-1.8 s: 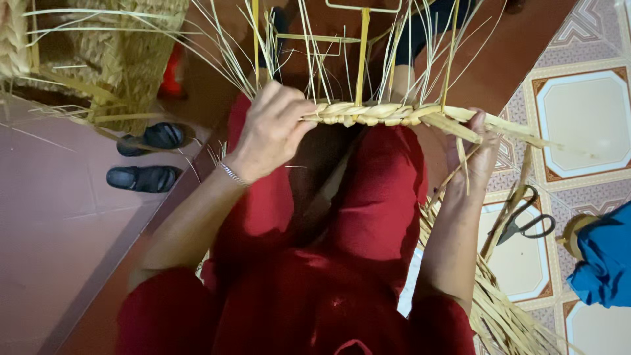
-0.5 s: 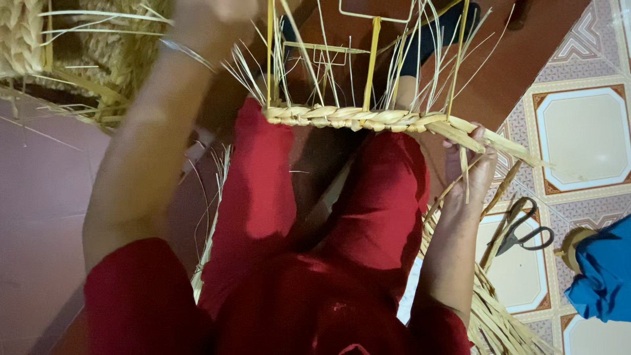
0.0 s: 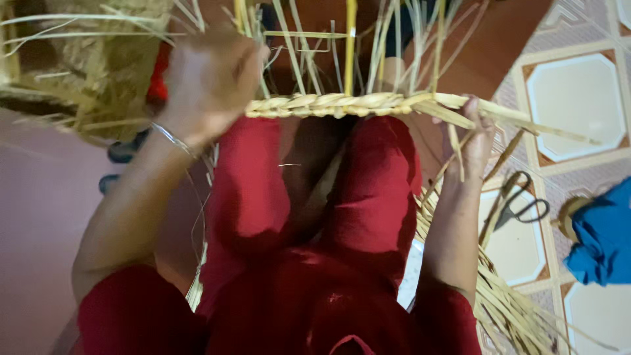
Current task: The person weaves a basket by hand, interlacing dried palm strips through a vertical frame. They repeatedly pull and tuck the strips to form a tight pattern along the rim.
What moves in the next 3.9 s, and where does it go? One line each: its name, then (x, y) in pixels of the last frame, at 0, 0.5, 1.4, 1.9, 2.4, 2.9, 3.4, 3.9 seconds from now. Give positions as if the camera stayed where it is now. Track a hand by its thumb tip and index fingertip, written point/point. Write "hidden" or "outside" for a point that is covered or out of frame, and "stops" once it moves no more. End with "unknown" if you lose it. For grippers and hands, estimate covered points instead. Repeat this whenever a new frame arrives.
partly woven basket with yellow wire frame: (347, 74) (341, 83) (350, 92) (345, 92) (328, 86) (324, 85) (325, 88) (326, 92)
left hand: (258, 52)/(249, 66) (424, 114)/(435, 91) (377, 120)/(387, 129) (380, 119)/(383, 141) (399, 190)/(416, 179) (391, 104)/(392, 91) (401, 102)/(402, 53) (404, 136)/(404, 125)
right hand: (476, 100)/(463, 99) (465, 95)/(467, 89) (435, 128)/(431, 115) (430, 112)/(420, 115) (414, 97)/(416, 94) (407, 102)/(404, 92) (410, 104)/(403, 100) (410, 106)/(414, 96)

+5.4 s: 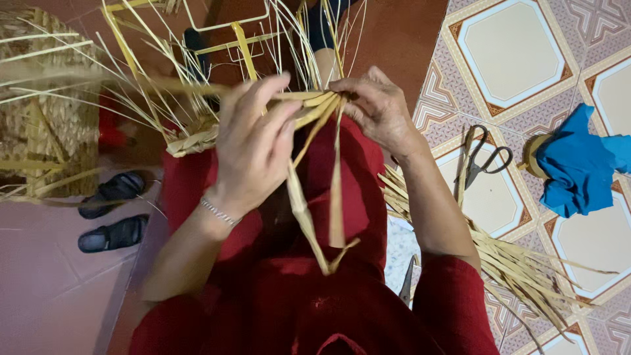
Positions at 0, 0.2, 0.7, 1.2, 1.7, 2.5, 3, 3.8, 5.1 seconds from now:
left hand: (294, 121)/(291, 106) (316, 105)/(300, 85) (261, 58)/(295, 66) (326, 129)/(327, 119) (314, 86)/(312, 89) (293, 111)/(278, 62) (286, 127)/(276, 129) (266, 113)/(273, 101) (275, 112)/(262, 87)
right hand: (335, 108)/(332, 89) (341, 86)/(340, 85) (335, 96)/(334, 85) (338, 82)/(339, 80) (338, 88)/(334, 84) (326, 106)/(320, 94) (326, 79)/(326, 79) (321, 115)/(308, 91) (312, 100)/(307, 93)

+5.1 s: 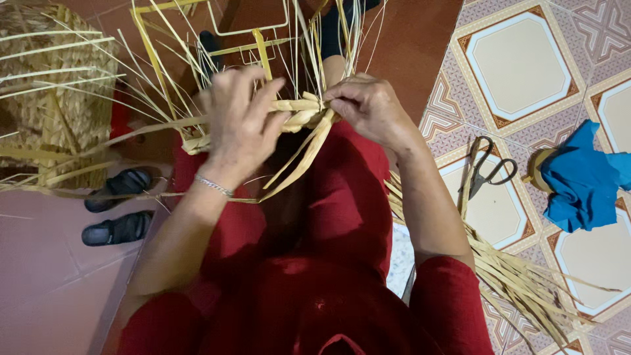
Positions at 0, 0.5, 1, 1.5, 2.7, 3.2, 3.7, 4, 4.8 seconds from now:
partly woven basket with yellow wire frame: (264, 79) (266, 80) (273, 86) (267, 98) (266, 107) (258, 113) (248, 113) (253, 112) (249, 117)
long pale dried palm strip: hidden hidden hidden hidden (280, 181) (175, 211) (181, 197) (180, 195) (183, 203)
left hand: (291, 113)/(279, 87) (278, 132)/(268, 137) (266, 127)/(258, 126) (235, 137)/(233, 132) (201, 155)/(220, 140) (175, 126)/(160, 123) (310, 133)/(304, 131) (310, 135)/(308, 130) (276, 136)/(273, 118)
right hand: (327, 102)/(323, 95) (330, 90)/(332, 91) (331, 98)/(337, 92) (418, 121)/(415, 122) (337, 144)/(334, 139) (323, 123)/(326, 118) (322, 141)/(326, 137) (319, 118)/(323, 114) (306, 138)/(301, 125)

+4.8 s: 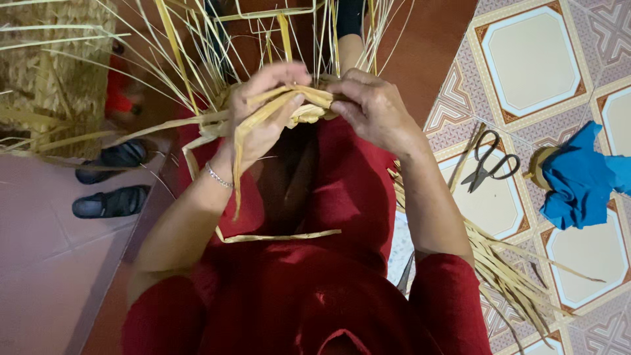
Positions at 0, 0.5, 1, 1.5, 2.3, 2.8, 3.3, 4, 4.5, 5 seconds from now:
partly woven basket with yellow wire frame: (284, 65) (281, 60) (287, 67) (284, 64) (238, 34) (234, 36) (250, 71) (253, 78) (259, 68) (267, 65)
long pale dried palm strip: (192, 168) (190, 171) (223, 236) (216, 209) (227, 191) (232, 187) (209, 183) (170, 152) outside (296, 8)
left hand: (300, 100)/(300, 78) (306, 66)/(314, 75) (321, 139)/(327, 123) (296, 109)/(298, 96) (293, 96)/(292, 65) (274, 109)/(276, 113) (131, 139)/(114, 126) (204, 136)/(184, 119) (277, 126)/(282, 112) (274, 80)/(279, 54)
right hand: (335, 105)/(331, 88) (336, 88)/(336, 82) (321, 98)/(322, 90) (318, 101)/(320, 95) (309, 61)/(307, 56) (320, 59)/(324, 59) (313, 78)/(328, 46) (294, 117)/(289, 99) (309, 75)/(318, 46) (304, 74)/(299, 65)

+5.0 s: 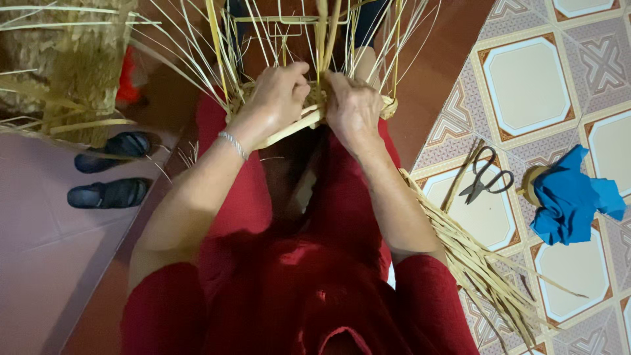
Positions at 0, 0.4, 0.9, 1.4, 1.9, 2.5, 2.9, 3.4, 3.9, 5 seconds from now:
long pale dried palm strip: (330, 25) (466, 24) (336, 53) (268, 97) (190, 119) (145, 161) (143, 146) (147, 141) (184, 165) (237, 112)
left hand: (303, 87)/(309, 64) (314, 75)/(301, 54) (289, 115)/(285, 109) (261, 150)/(264, 148) (191, 145)/(183, 135) (87, 155)/(110, 161) (200, 174)/(213, 161) (301, 176)/(300, 156) (278, 91)/(282, 96) (315, 133)/(314, 117)
right hand: (331, 84)/(328, 75) (329, 99)/(324, 96) (316, 86)/(321, 78) (319, 83)/(321, 72) (396, 92)/(389, 93) (395, 93)/(392, 93) (322, 127)/(312, 96) (314, 100)/(316, 90) (320, 94)/(319, 91) (302, 92)/(299, 89)

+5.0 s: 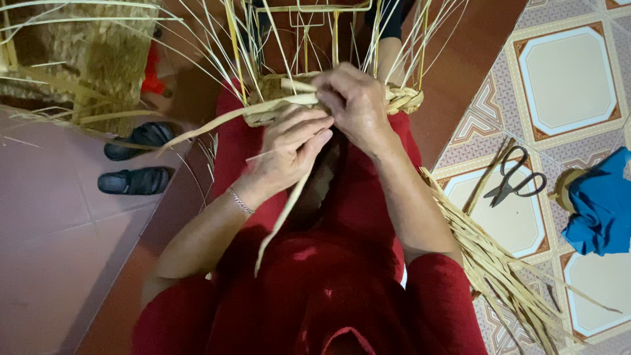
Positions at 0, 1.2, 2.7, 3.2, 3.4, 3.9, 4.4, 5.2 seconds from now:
partly woven basket with yellow wire frame: (331, 67) (323, 84) (343, 84) (343, 84) (343, 84) (334, 75) stops
long pale dried palm strip: (251, 108) (264, 123) (260, 123) (260, 123) (260, 123) (248, 127) (235, 131) (242, 133)
long dried palm strip with brownish end: hidden hidden (435, 217) (242, 188) (223, 173) (173, 131) (191, 119) (198, 122)
left hand: (329, 133)/(328, 116) (278, 120)/(258, 125) (375, 181)/(369, 170) (116, 118)/(98, 103) unknown
right hand: (317, 90)/(314, 86) (367, 101)/(376, 83) (379, 164)/(377, 158) (430, 157)/(434, 143) (386, 128)/(386, 118) (331, 102)/(336, 101) (333, 108)/(338, 105) (327, 94)/(312, 85)

